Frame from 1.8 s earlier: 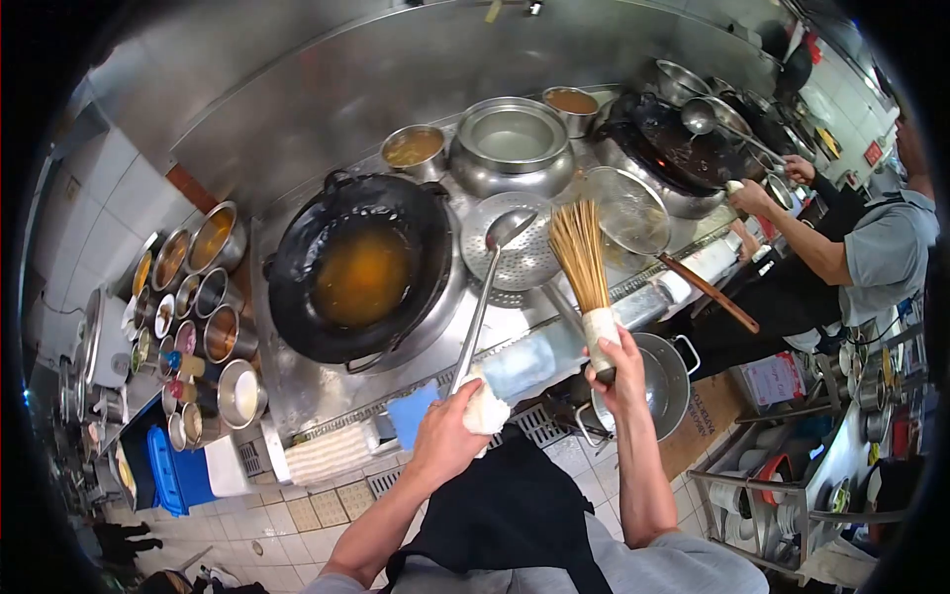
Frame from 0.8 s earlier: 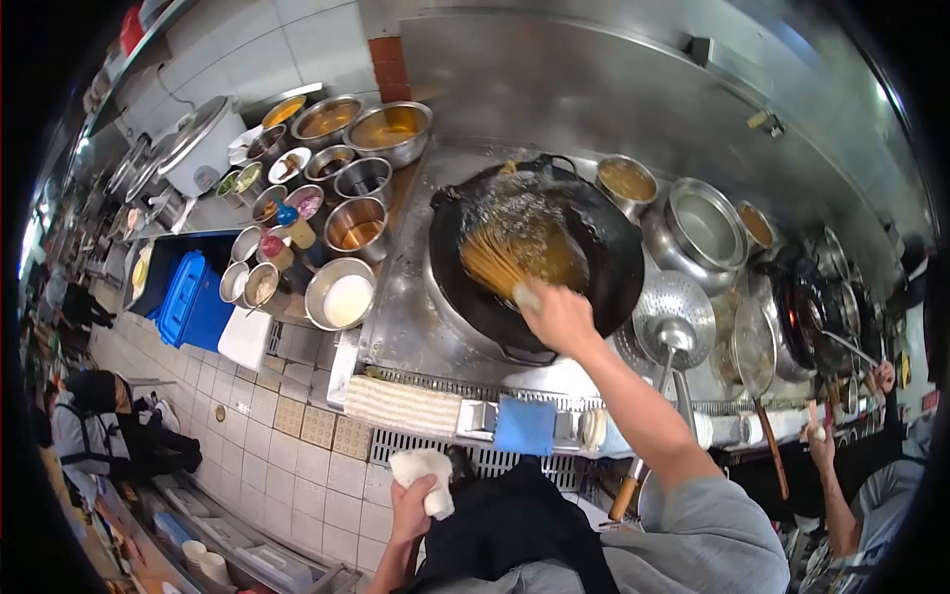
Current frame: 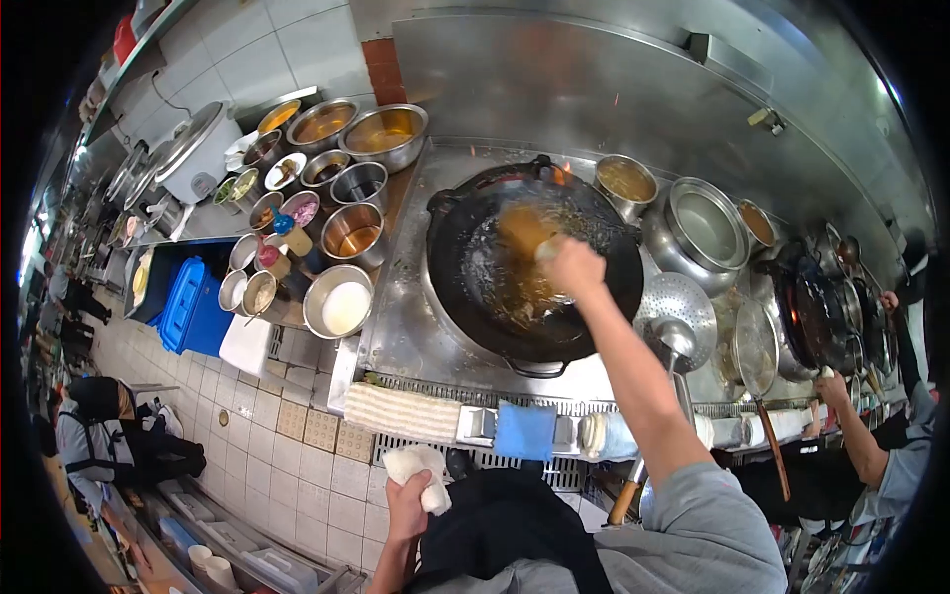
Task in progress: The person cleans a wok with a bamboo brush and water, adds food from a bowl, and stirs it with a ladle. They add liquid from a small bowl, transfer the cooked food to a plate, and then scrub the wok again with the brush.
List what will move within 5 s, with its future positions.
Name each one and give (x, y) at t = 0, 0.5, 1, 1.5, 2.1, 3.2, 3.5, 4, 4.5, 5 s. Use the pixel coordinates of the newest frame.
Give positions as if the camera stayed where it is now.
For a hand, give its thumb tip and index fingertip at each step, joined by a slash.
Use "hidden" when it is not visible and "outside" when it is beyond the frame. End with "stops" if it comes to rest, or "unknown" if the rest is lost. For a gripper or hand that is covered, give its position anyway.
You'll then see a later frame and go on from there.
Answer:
black wok: (534, 266) (534, 266) (534, 266) (534, 266) (534, 266) (535, 264) (531, 271) (513, 259) (526, 266) (510, 277)
bamboo wok brush: (534, 238) (599, 277) (565, 300) (574, 309) (564, 229) (666, 267) (635, 324) (546, 378) (582, 288) (625, 401)
white folded cloth: (419, 474) (415, 469) (409, 480) (400, 497) (397, 490) (524, 377) (515, 375) (459, 353) (475, 431) (461, 380)
left hand: (426, 477)/(421, 457) (424, 469)/(419, 448) (419, 483)/(415, 464) (408, 494)/(406, 477) (405, 489)/(402, 471) (521, 350)/(534, 362) (519, 359)/(522, 363) (472, 356)/(469, 339) (488, 429)/(472, 397) (469, 374)/(469, 368)
right hand: (549, 263)/(557, 252) (628, 295)/(628, 284) (588, 305)/(590, 294) (602, 311)/(606, 303) (577, 254)/(585, 248) (690, 325)/(699, 307) (671, 390)/(681, 367) (587, 447)/(594, 425) (611, 375)/(620, 356) (659, 443)/(666, 432)

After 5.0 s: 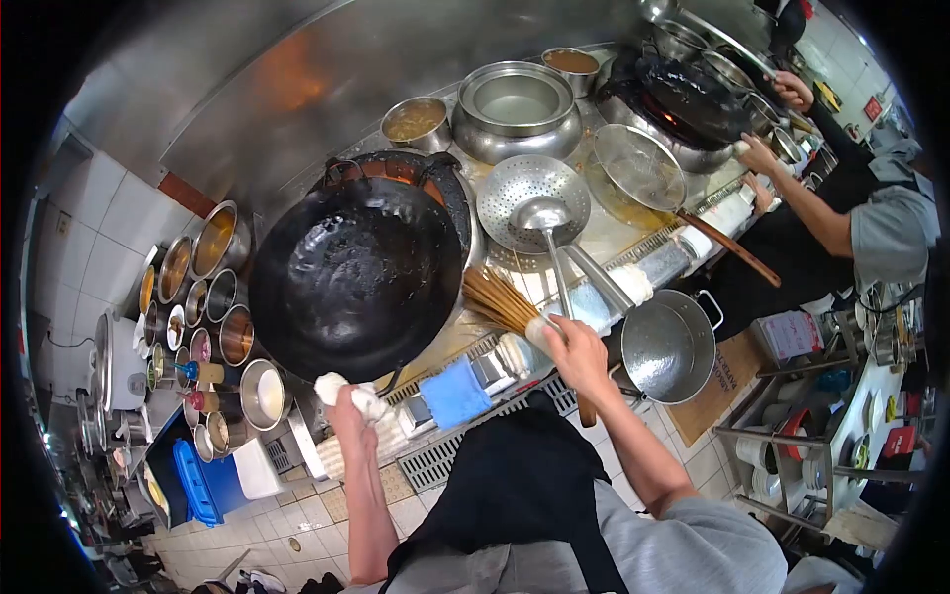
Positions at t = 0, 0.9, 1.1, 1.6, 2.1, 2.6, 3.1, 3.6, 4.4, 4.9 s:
black wok: (356, 279) (372, 253) stops
bamboo wok brush: (512, 310) (514, 306) (514, 306) (514, 306) (514, 306) (514, 306) (504, 273) (336, 243) (367, 217) (348, 253)
long steel ladle with wooden grip: (561, 288) (508, 171) (525, 141) (507, 156) (495, 269) (556, 285) (571, 298) stops
white folded cloth: (349, 395) (369, 427) (381, 485) (390, 469) (398, 446) (388, 466) (386, 496) (385, 532) (374, 482) (384, 461)
left hand: (350, 386)/(349, 381) (367, 419)/(363, 412) (381, 479)/(372, 473) (395, 462)/(381, 453) (407, 441)/(396, 428) (397, 459)/(386, 447) (392, 488)/(381, 480) (385, 522)/(372, 519) (380, 480)/(372, 470) (390, 456)/(382, 444)
right hand: (556, 332)/(561, 315) (534, 239)/(533, 231) (524, 177)/(526, 169) (556, 191)/(526, 184) (606, 367)/(576, 327) (590, 362)/(597, 328) (536, 338)/(541, 305) (353, 261)/(352, 247) (388, 239)/(390, 230) (371, 265)/(372, 255)

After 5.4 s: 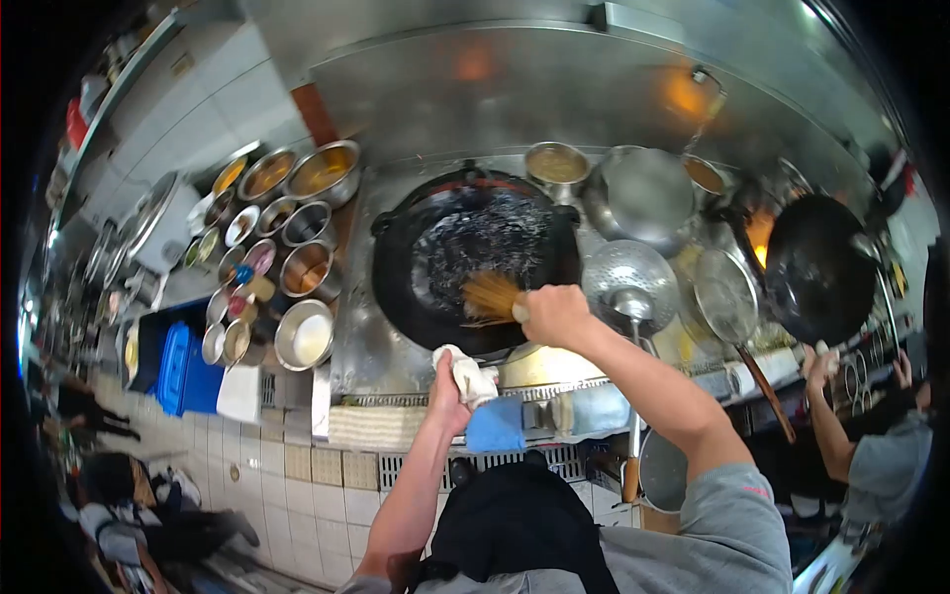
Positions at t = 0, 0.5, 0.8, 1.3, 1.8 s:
black wok: (475, 264) (455, 285) (451, 260) (458, 286) (462, 283)
bamboo wok brush: (497, 298) (558, 340) (500, 365) (476, 351) (609, 357)
white folded cloth: (468, 374) (431, 390) (403, 365) (430, 453) (439, 391)
left hand: (456, 354)/(475, 358) (434, 376)/(436, 376) (415, 365)/(412, 347) (437, 447)/(414, 425) (441, 379)/(441, 375)
right hand: (538, 309)/(541, 301) (592, 382)/(597, 360) (531, 429)/(542, 399) (521, 423)/(532, 390) (629, 395)/(638, 380)

